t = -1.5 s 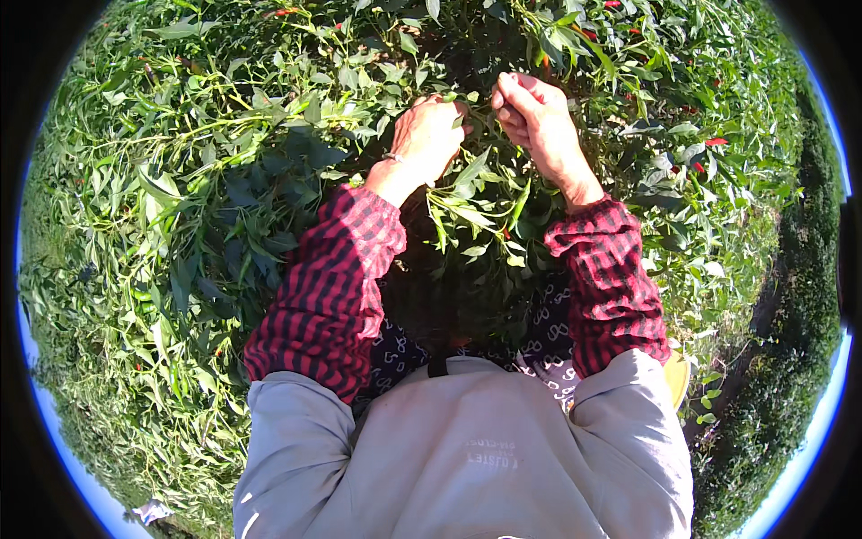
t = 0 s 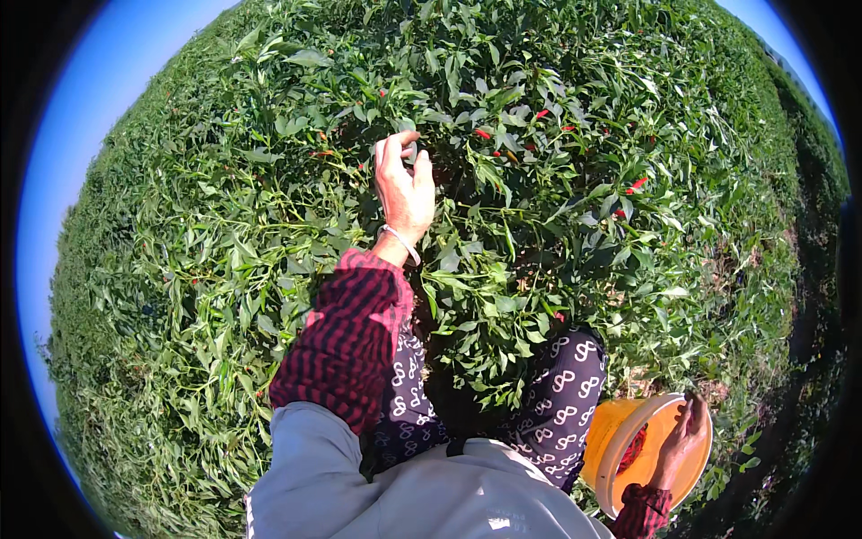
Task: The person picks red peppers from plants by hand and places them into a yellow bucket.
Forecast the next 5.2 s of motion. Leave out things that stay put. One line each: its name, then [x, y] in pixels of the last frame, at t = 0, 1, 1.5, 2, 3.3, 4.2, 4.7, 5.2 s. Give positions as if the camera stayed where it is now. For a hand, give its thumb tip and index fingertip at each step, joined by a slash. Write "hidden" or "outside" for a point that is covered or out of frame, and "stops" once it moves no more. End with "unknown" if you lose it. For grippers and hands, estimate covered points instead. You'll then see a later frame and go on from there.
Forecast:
left hand: [426, 155]/[416, 138] [388, 156]/[394, 159] [372, 162]/[380, 168] [414, 174]/[429, 158] [454, 228]/[458, 213] [446, 212]/[446, 207] [386, 154]/[377, 142] [387, 142]/[390, 142]
right hand: [688, 407]/[689, 398] [399, 122]/[411, 115] [445, 127]/[434, 130] [437, 201]/[432, 192] [409, 192]/[404, 183] [369, 119]/[378, 113] [377, 138]/[379, 130] [391, 136]/[386, 128]

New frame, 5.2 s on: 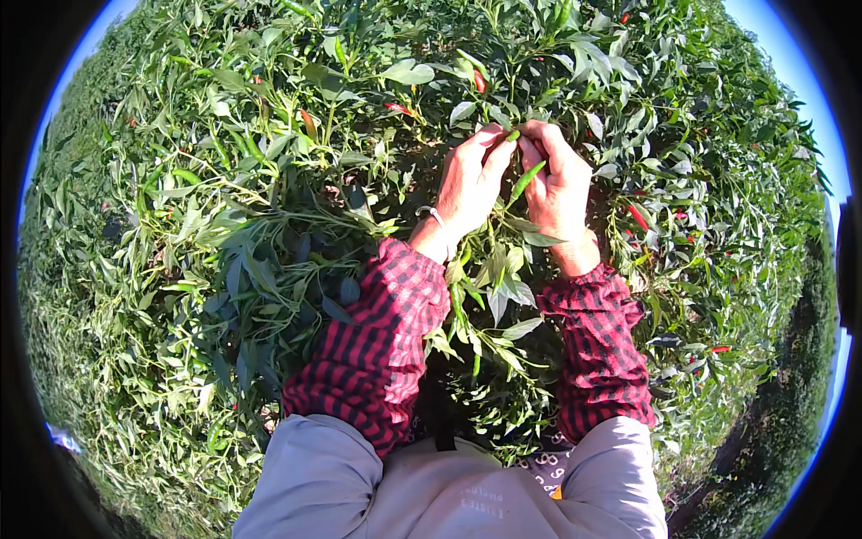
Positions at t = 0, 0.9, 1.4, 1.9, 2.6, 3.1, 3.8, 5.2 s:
small red chili pepper: [480, 81] [496, 105] [511, 142] hidden hidden hidden hidden hidden
slender red chili pepper: [397, 108] [397, 108] [397, 108] [400, 99] [435, 117] [462, 134] hidden hidden
left hand: [512, 144]/[510, 142] [529, 183]/[525, 183] [523, 199]/[514, 202] [420, 108]/[408, 108] [426, 108]/[436, 104] [437, 113]/[448, 117] [452, 131]/[442, 124] [628, 210]/[638, 187]
right hand: [526, 143]/[525, 130] [515, 117]/[512, 107] [522, 131]/[514, 131] [522, 144]/[526, 153] [467, 109]/[475, 110] [476, 111]/[472, 122] [458, 136]/[458, 135] [641, 502]/[644, 494]

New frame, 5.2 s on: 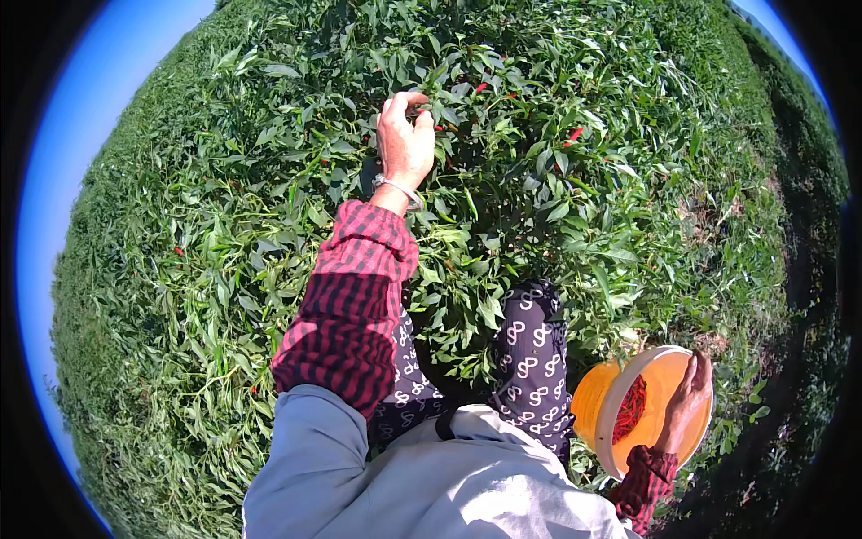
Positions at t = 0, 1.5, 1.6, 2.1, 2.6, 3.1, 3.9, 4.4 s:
left hand: [426, 118]/[421, 101] [421, 150]/[421, 140] [421, 152]/[423, 143] [408, 157]/[419, 160] [395, 156]/[400, 154] [407, 154]/[408, 166] [415, 157]/[420, 162] [390, 150]/[391, 161]
right hand: [691, 359]/[693, 351] [438, 140]/[438, 140] [436, 141]/[441, 141] [434, 150]/[431, 143] [461, 136]/[456, 145] [444, 173]/[443, 160] [437, 167]/[442, 175] [491, 134]/[483, 138]

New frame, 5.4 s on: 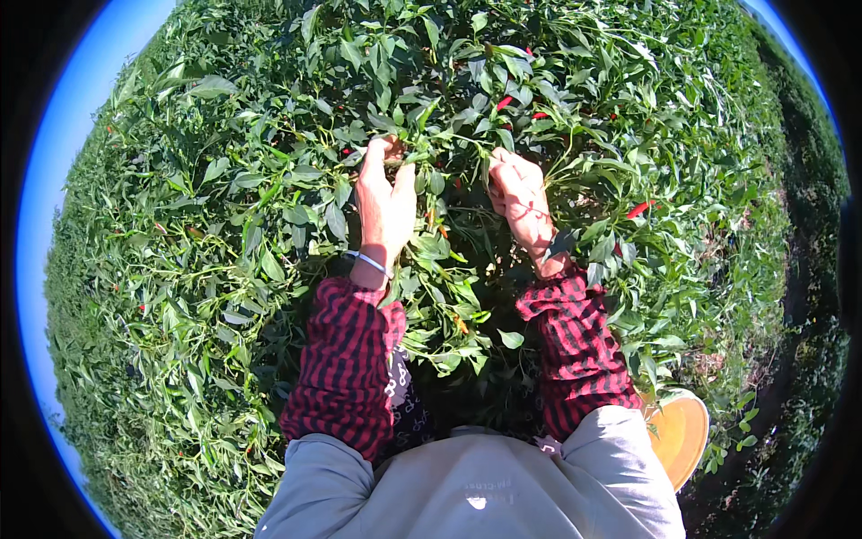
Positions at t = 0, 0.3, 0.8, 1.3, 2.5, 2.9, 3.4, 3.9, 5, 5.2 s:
bright red chili pepper: [504, 102] [504, 102] [463, 141] [472, 137] [478, 122] [505, 142] [495, 146] [553, 135] hidden hidden
left hand: [405, 156]/[398, 137] [503, 114]/[492, 100] [451, 132]/[455, 121] [478, 149]/[474, 134] [473, 158]/[467, 140] [481, 162]/[480, 137] [480, 171]/[484, 155] [471, 172]/[468, 156] [330, 93]/[310, 88] [353, 18]/[333, 36]
right hand: [492, 162]/[490, 177] [539, 135]/[530, 147] [506, 169]/[490, 168] [484, 178]/[485, 143] [531, 154]/[539, 145] [517, 127]/[514, 139] [493, 147]/[495, 143] [543, 132]/[532, 155] [581, 118]/[560, 143] [564, 122]/[547, 147]

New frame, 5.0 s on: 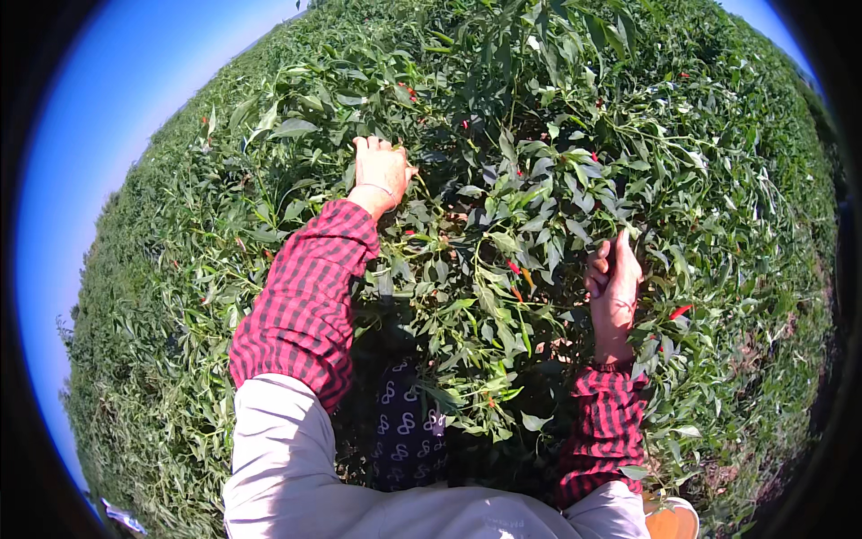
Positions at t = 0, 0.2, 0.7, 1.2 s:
left hand: [414, 167]/[397, 159] [442, 98]/[423, 110] [407, 69]/[415, 88] [364, 125]/[384, 123]
right hand: [627, 231]/[605, 254] [611, 235]/[593, 257] [609, 253]/[589, 280] [430, 197]/[433, 203]

